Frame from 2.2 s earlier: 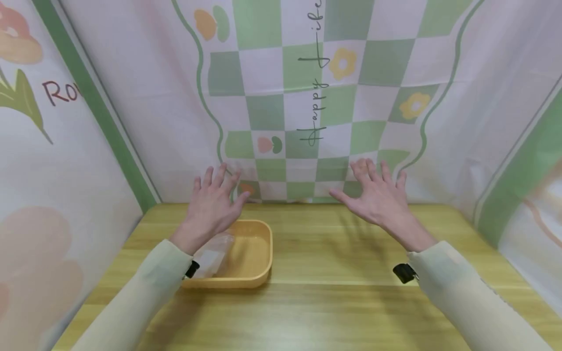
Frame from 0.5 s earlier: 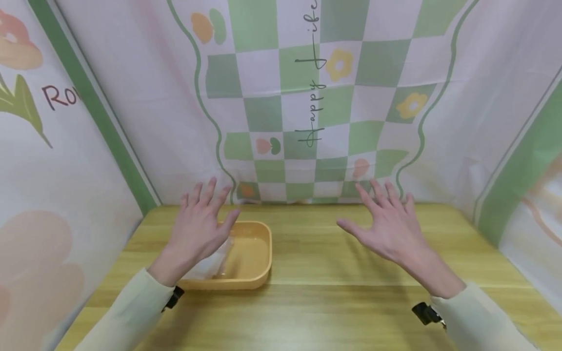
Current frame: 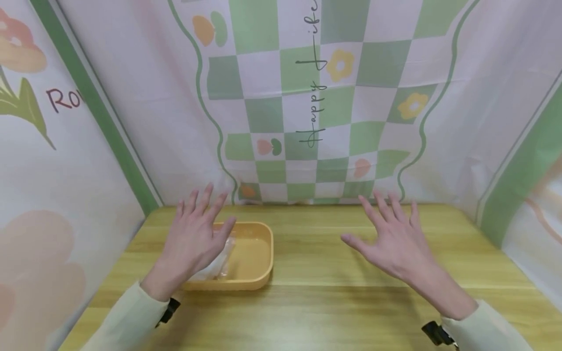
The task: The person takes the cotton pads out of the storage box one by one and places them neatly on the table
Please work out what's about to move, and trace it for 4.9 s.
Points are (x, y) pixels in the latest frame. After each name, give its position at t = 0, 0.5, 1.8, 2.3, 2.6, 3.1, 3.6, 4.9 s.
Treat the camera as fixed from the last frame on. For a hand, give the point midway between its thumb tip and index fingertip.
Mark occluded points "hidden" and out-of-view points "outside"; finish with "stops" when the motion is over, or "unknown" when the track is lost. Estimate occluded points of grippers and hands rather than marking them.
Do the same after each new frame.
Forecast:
yellow plastic storage box: (230, 256) (230, 256) (230, 256) (230, 256) (230, 256) (221, 256) (229, 256) (255, 253)
left hand: (242, 206) (238, 217) (198, 258) (191, 265) (188, 268) (185, 264) (193, 264) (219, 260)
right hand: (365, 214) (364, 231) (374, 278) (375, 291) (376, 292) (376, 291) (376, 290) (364, 284)

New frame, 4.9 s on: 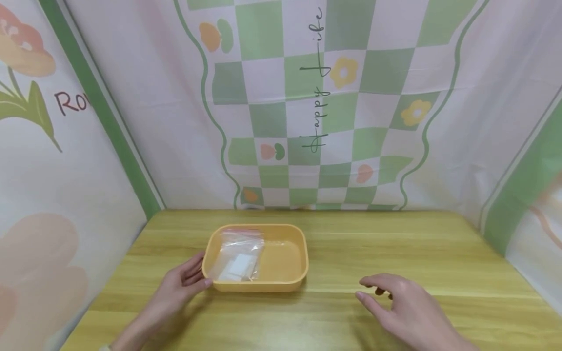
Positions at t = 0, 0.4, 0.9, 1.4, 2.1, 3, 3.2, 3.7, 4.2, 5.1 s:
cotton pad in clear zip bag: (241, 256) (241, 256) (241, 256) (241, 256) (237, 256) (232, 254) (235, 253) (245, 250) (262, 235) (324, 229)
right hand: (367, 290) (341, 271) (282, 248) (274, 249) (256, 246) (251, 246) (254, 245) (265, 239) (281, 221) (345, 216)

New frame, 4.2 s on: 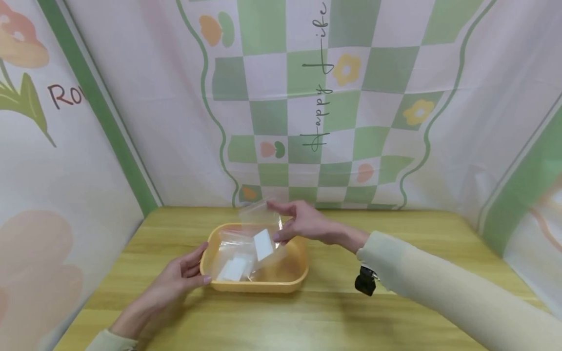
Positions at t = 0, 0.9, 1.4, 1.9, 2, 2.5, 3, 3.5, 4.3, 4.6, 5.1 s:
cotton pad in clear zip bag: (263, 235) (326, 230) (333, 242) (333, 248) (333, 248) (332, 249) (331, 250) stops
right hand: (281, 220) (346, 216) (350, 230) (350, 236) (349, 237) (348, 240) (348, 241) (352, 246) (320, 237) (296, 243) (274, 251)

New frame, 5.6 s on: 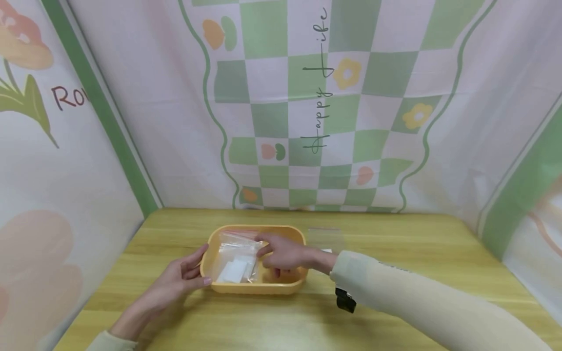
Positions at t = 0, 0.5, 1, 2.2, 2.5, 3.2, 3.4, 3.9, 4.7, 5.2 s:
cotton pad in clear zip bag: (239, 260) (237, 259) (233, 258) (254, 243) (266, 234) (327, 226) (342, 233) (362, 241) (368, 249) (366, 251)
right hand: (271, 251) (255, 250) (242, 252) (269, 231) (284, 223) (343, 215) (356, 220) (376, 230) (380, 243) (379, 248)

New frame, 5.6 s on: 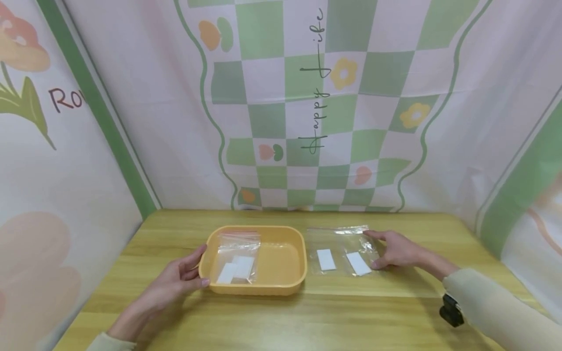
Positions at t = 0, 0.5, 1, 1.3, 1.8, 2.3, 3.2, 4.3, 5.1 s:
right hand: (379, 250) (378, 251) (369, 243) (349, 243) (303, 252) (281, 250) (272, 255) (250, 250) (267, 246)

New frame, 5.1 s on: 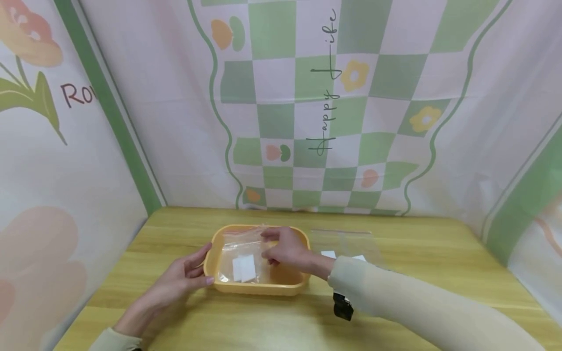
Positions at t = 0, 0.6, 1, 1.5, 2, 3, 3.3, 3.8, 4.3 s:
cotton pad in clear zip bag: (246, 256) (243, 258) (249, 255) (271, 238) (312, 229) (391, 248) (396, 254) stops
right hand: (272, 246) (264, 248) (268, 241) (288, 224) (330, 215) (407, 233) (412, 239) (413, 245) (411, 247)

